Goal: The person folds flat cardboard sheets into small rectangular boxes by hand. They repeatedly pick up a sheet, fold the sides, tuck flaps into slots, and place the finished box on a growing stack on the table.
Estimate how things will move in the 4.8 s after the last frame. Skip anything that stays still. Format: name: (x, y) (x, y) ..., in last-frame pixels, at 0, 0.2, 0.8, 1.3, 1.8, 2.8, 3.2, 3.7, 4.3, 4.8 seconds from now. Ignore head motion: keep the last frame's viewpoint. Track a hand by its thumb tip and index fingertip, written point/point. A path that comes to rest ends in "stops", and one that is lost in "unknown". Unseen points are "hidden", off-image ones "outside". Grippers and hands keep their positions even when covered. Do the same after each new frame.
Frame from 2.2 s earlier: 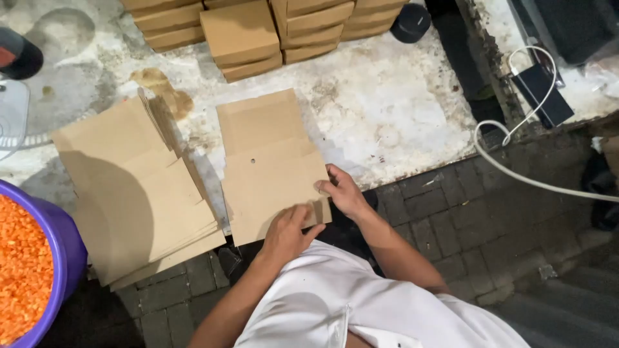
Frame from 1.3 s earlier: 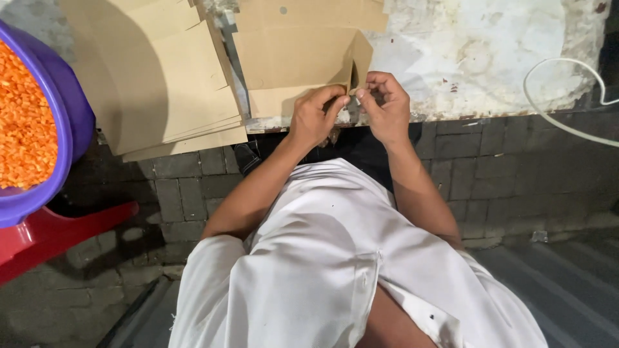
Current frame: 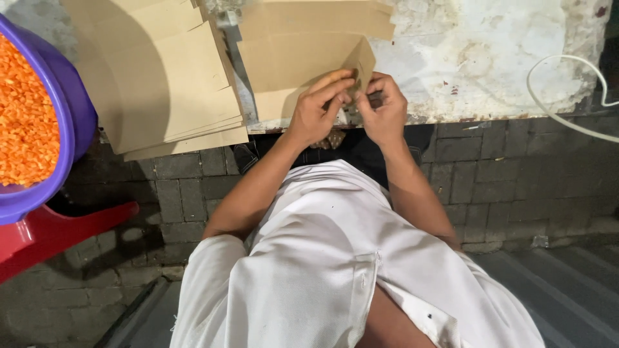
brown cardboard sheet folded into a box: (309, 50) (331, 45) (356, 41) (367, 34) (362, 34) (376, 38) (381, 46) (368, 46) (334, 48) (324, 56)
left hand: (339, 91)/(354, 79) (318, 93)/(310, 78) (312, 84)/(308, 65) (325, 93)/(317, 72) (333, 95)/(325, 75) (338, 92)/(330, 96) (312, 97)/(311, 101) (322, 88)/(314, 79) (360, 60)/(365, 54) (367, 93)/(368, 89)
right hand: (359, 90)/(367, 93) (386, 78)/(396, 87) (339, 125)/(349, 99) (350, 97)/(354, 103) (345, 97)/(343, 89) (340, 102)/(333, 86) (436, 106)/(444, 108) (383, 87)/(421, 48) (375, 100)/(381, 88) (374, 84)/(372, 93)

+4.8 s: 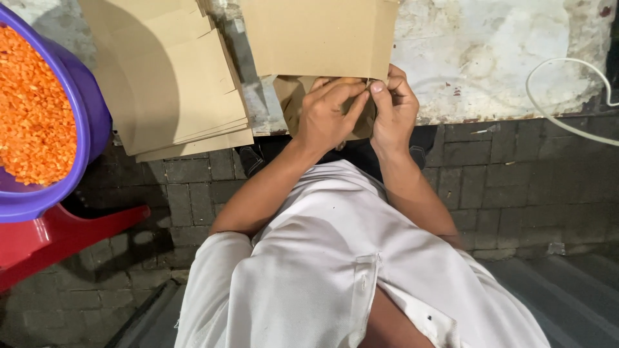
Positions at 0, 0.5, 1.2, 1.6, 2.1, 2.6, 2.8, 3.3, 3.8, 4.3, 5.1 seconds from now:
brown cardboard sheet folded into a box: (324, 58) (320, 61) (306, 61) (303, 55) (300, 49) (322, 65) (322, 63) (328, 67) (367, 48) (402, 73) (409, 111)
left hand: (366, 92)/(367, 88) (367, 97)/(368, 92) (369, 100)/(365, 91) (369, 102)/(366, 93) (357, 95)/(359, 88) (350, 95)/(348, 86) (353, 95)/(355, 86) (361, 118)/(366, 99) (324, 78)/(301, 44) (374, 107)/(353, 70) (363, 102)/(359, 99)
right hand: (373, 84)/(372, 93) (370, 85)/(370, 96) (366, 90)/(366, 103) (363, 93)/(364, 101) (371, 90)/(361, 93) (357, 93)/(363, 72) (357, 93)/(360, 78) (361, 96)/(363, 84) (411, 76)/(417, 54) (384, 129)/(377, 130) (360, 107)/(370, 93)

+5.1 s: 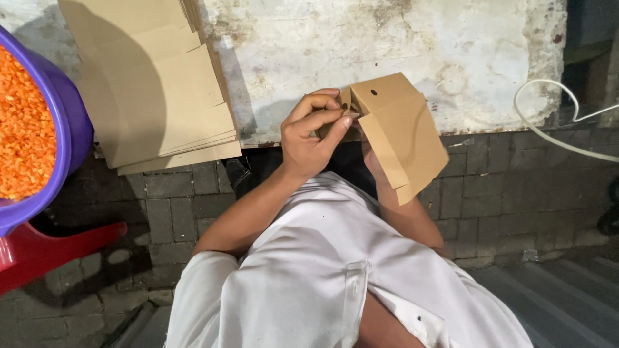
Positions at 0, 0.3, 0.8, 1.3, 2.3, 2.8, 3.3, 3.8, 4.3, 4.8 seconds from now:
brown cardboard sheet folded into a box: (392, 126) (388, 127) (392, 142) (385, 156) (328, 96) (343, 103) (340, 90) (312, 95) (308, 93) (299, 111)
left hand: (349, 117)/(346, 114) (354, 116)/(352, 114) (358, 120)/(362, 117) (346, 133)/(341, 130) (285, 85)/(288, 74) (300, 96)/(311, 69) (307, 76)/(270, 46) (349, 130)/(340, 126) (348, 128)/(347, 130) (355, 134)/(355, 134)
right hand: (346, 122)/(355, 109) (337, 124)/(346, 113) (373, 146)/(380, 137) (368, 128)/(375, 120) (421, 93)/(419, 71) (387, 99)/(386, 96) (375, 110)/(404, 98) (341, 135)/(347, 127) (357, 132)/(359, 130) (359, 130)/(359, 130)

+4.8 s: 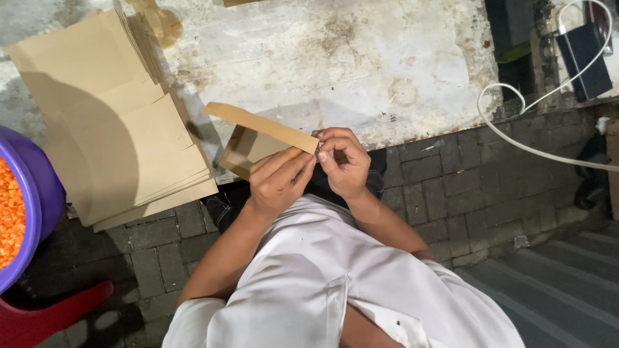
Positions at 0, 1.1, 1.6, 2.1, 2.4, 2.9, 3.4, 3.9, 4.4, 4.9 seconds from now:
brown cardboard sheet folded into a box: (261, 140) (252, 130) (251, 139) (291, 142) (305, 144) (333, 133) (337, 129) (340, 135) (342, 137) (336, 139)
left hand: (316, 154)/(316, 154) (301, 144)/(300, 132) (305, 144)/(309, 145) (276, 139)/(246, 130) (259, 137)/(259, 133) (315, 165)/(320, 158) (321, 165)/(331, 157) (306, 172)/(310, 164) (308, 174)/(310, 167) (298, 170)/(299, 164)
right hand: (321, 150)/(322, 149) (309, 158)/(304, 136) (310, 151)/(318, 131) (346, 130)/(351, 120) (357, 125)/(374, 107) (347, 191)/(339, 156) (338, 161)/(342, 158) (329, 174)/(325, 172) (330, 169)/(327, 168) (316, 167)/(314, 166)

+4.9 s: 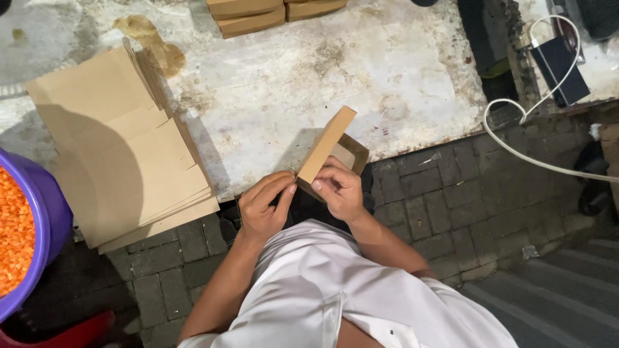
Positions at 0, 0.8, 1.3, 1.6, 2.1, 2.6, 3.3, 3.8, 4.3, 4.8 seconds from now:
brown cardboard sheet folded into a box: (331, 153) (338, 146) (341, 143) (339, 141) (330, 147) (294, 131) (302, 141) (302, 137) hidden hidden
left hand: (296, 184)/(297, 178) (304, 161)/(305, 158) (309, 165)/(313, 159) (308, 165)/(308, 164) (297, 163)/(302, 163) (258, 146)/(251, 130) (281, 172)/(279, 158) (302, 177)/(283, 161) unknown
right hand: (314, 180)/(312, 179) (320, 162)/(320, 154) (315, 165)/(319, 157) (318, 161)/(319, 153) (305, 161)/(306, 154) (341, 151)/(357, 130) (301, 180)/(311, 147) (295, 182)/(314, 144) (327, 147)/(334, 129) (326, 152)/(325, 146)

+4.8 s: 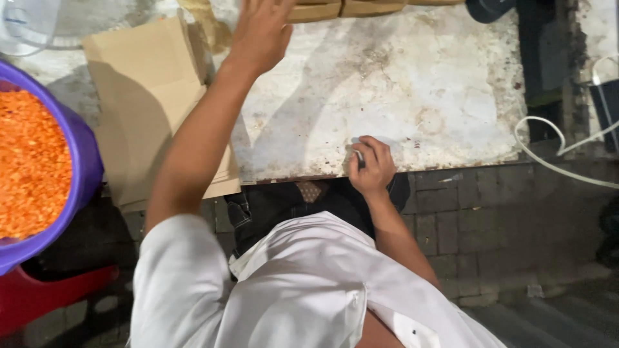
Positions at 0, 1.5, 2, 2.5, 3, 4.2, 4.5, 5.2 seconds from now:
flat brown cardboard sheet: (147, 108) (147, 108) (167, 112) (171, 104) (315, 124) (292, 101) (287, 110) (290, 113)
right hand: (354, 154)/(354, 148) (353, 152)/(351, 151) (350, 155)/(349, 154) (351, 161)/(348, 159) (352, 159)/(353, 147) (346, 168)/(359, 146) (344, 166)/(356, 143) (341, 161)/(342, 159)

